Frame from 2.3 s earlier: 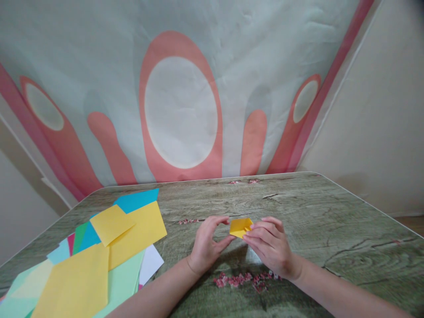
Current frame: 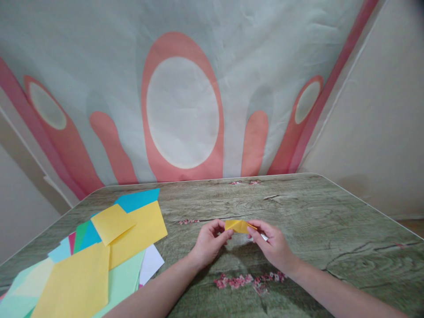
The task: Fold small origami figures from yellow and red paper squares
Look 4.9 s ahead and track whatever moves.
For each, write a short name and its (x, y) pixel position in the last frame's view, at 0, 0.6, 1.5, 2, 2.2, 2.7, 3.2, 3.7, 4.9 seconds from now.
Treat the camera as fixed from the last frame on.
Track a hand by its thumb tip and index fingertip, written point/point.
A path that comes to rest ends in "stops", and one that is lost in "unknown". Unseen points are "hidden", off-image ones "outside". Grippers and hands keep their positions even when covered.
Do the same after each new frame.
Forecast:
small folded yellow origami paper: (238, 226) (237, 228) (241, 228) (240, 233) (239, 237) (239, 237) (240, 238) (238, 232) (237, 234)
left hand: (234, 232)/(228, 233) (231, 226)/(230, 224) (236, 240)/(241, 227) (235, 239)/(235, 238) (237, 236)/(236, 232) (235, 234)/(234, 247) (237, 237)/(237, 245) (236, 234)/(233, 244) (236, 232)/(237, 245)
right hand: (250, 230)/(246, 226) (248, 229)/(239, 230) (247, 228)/(244, 232) (244, 232)/(241, 239) (243, 235)/(243, 247) (242, 236)/(247, 253) (244, 234)/(244, 247) (243, 234)/(245, 245) (242, 236)/(246, 251)

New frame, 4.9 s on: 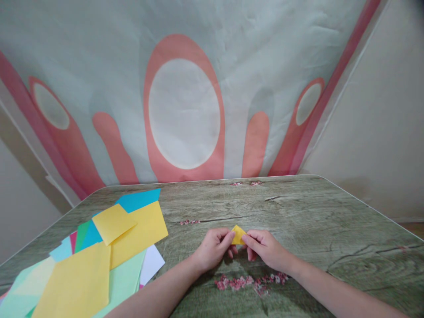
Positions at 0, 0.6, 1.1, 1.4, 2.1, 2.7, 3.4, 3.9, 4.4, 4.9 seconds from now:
left hand: (237, 232)/(237, 246) (233, 228)/(232, 247) (239, 244)/(241, 222) (239, 250)/(243, 228) (242, 245)/(242, 228) (244, 248)/(238, 229) (235, 243)/(239, 230) (232, 245)/(242, 233) (240, 259)/(241, 238) (240, 267)/(243, 244)
right hand: (243, 237)/(246, 252) (247, 229)/(245, 241) (244, 232)/(248, 246) (245, 234)/(251, 249) (241, 241)/(239, 235) (241, 241)/(240, 236) (248, 239)/(237, 233) (248, 241)/(238, 239) (248, 244)/(239, 242) (246, 248)/(240, 245)

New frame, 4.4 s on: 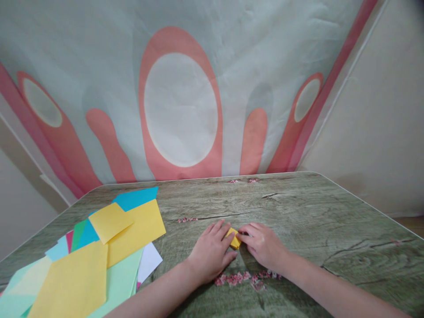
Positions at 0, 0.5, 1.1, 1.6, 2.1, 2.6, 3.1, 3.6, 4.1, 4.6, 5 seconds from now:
left hand: (237, 256)/(238, 235) (237, 263)/(240, 241) (228, 268)/(238, 249) (227, 262)/(234, 245) (229, 247)/(230, 249) (228, 248)/(229, 249) (229, 239)/(230, 243) (231, 234)/(226, 238) stops
right hand: (246, 241)/(237, 239) (243, 245)/(238, 242) (250, 255)/(236, 246) (258, 265)/(236, 252) (249, 253)/(237, 251) (241, 244)/(238, 244) (242, 239)/(239, 242) (241, 233)/(241, 239) stops

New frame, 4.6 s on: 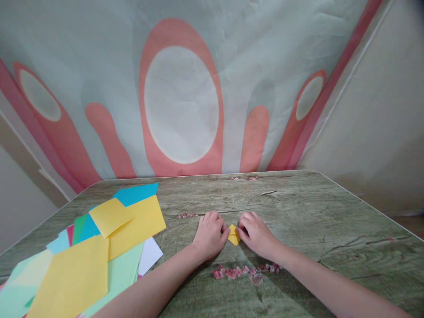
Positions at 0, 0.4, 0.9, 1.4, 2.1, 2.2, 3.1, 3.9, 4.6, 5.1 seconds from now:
left hand: (229, 230)/(224, 233) (228, 230)/(224, 233) (229, 231)/(228, 226) (225, 239)/(227, 241) (228, 248)/(232, 237) (227, 248)/(232, 237) (223, 246)/(225, 242) (229, 238)/(225, 236) (240, 244)/(232, 228) (237, 238)/(237, 240)
right hand: (240, 228)/(242, 232) (239, 228)/(242, 232) (238, 227)/(244, 232) (241, 228)/(242, 230) (243, 240)/(236, 237) (242, 240)/(236, 237) (247, 239)/(239, 238) (238, 235)/(242, 235) (244, 235)/(242, 238) (240, 239)/(238, 240)

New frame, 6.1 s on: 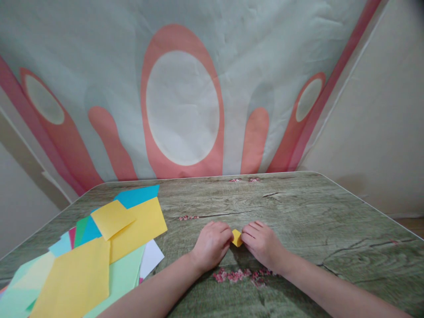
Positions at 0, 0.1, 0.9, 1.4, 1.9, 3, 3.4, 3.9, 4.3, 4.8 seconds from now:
left hand: (229, 240)/(232, 242) (229, 240)/(232, 242) (234, 234)/(231, 237) (233, 233)/(228, 234) (233, 233)/(227, 234) (232, 232)/(228, 232) (231, 243)/(234, 237) (226, 244)/(228, 238) (227, 244)/(228, 242) (233, 240)/(228, 241)
right hand: (242, 238)/(245, 244) (243, 237)/(244, 243) (242, 233)/(244, 240) (244, 233)/(245, 237) (243, 233)/(246, 237) (241, 242)/(235, 240) (241, 240)/(238, 242) (247, 239)/(247, 243) (253, 234)/(249, 239) (243, 235)/(237, 233)

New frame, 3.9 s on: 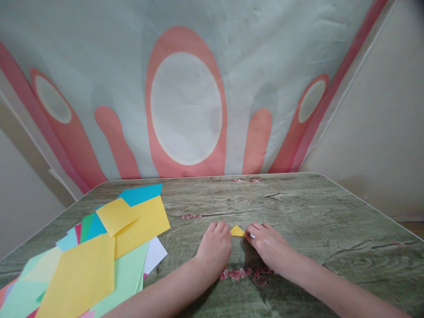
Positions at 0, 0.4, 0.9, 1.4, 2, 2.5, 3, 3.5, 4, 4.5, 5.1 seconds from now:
left hand: (229, 242)/(231, 237) (229, 243)/(231, 240) (235, 239)/(230, 239) (237, 236)/(243, 227) (241, 239)/(250, 229) (242, 240)/(249, 228) (242, 240)/(247, 229) (242, 239)/(247, 227) (241, 239)/(248, 227) (238, 236)/(248, 227) (237, 237)/(245, 228)
right hand: (250, 238)/(249, 242) (255, 233)/(251, 238) (245, 234)/(239, 232) (246, 232)/(241, 232) (242, 235)/(242, 232) (243, 237)/(241, 232) (244, 237)/(240, 231) (245, 237)/(240, 231) stops

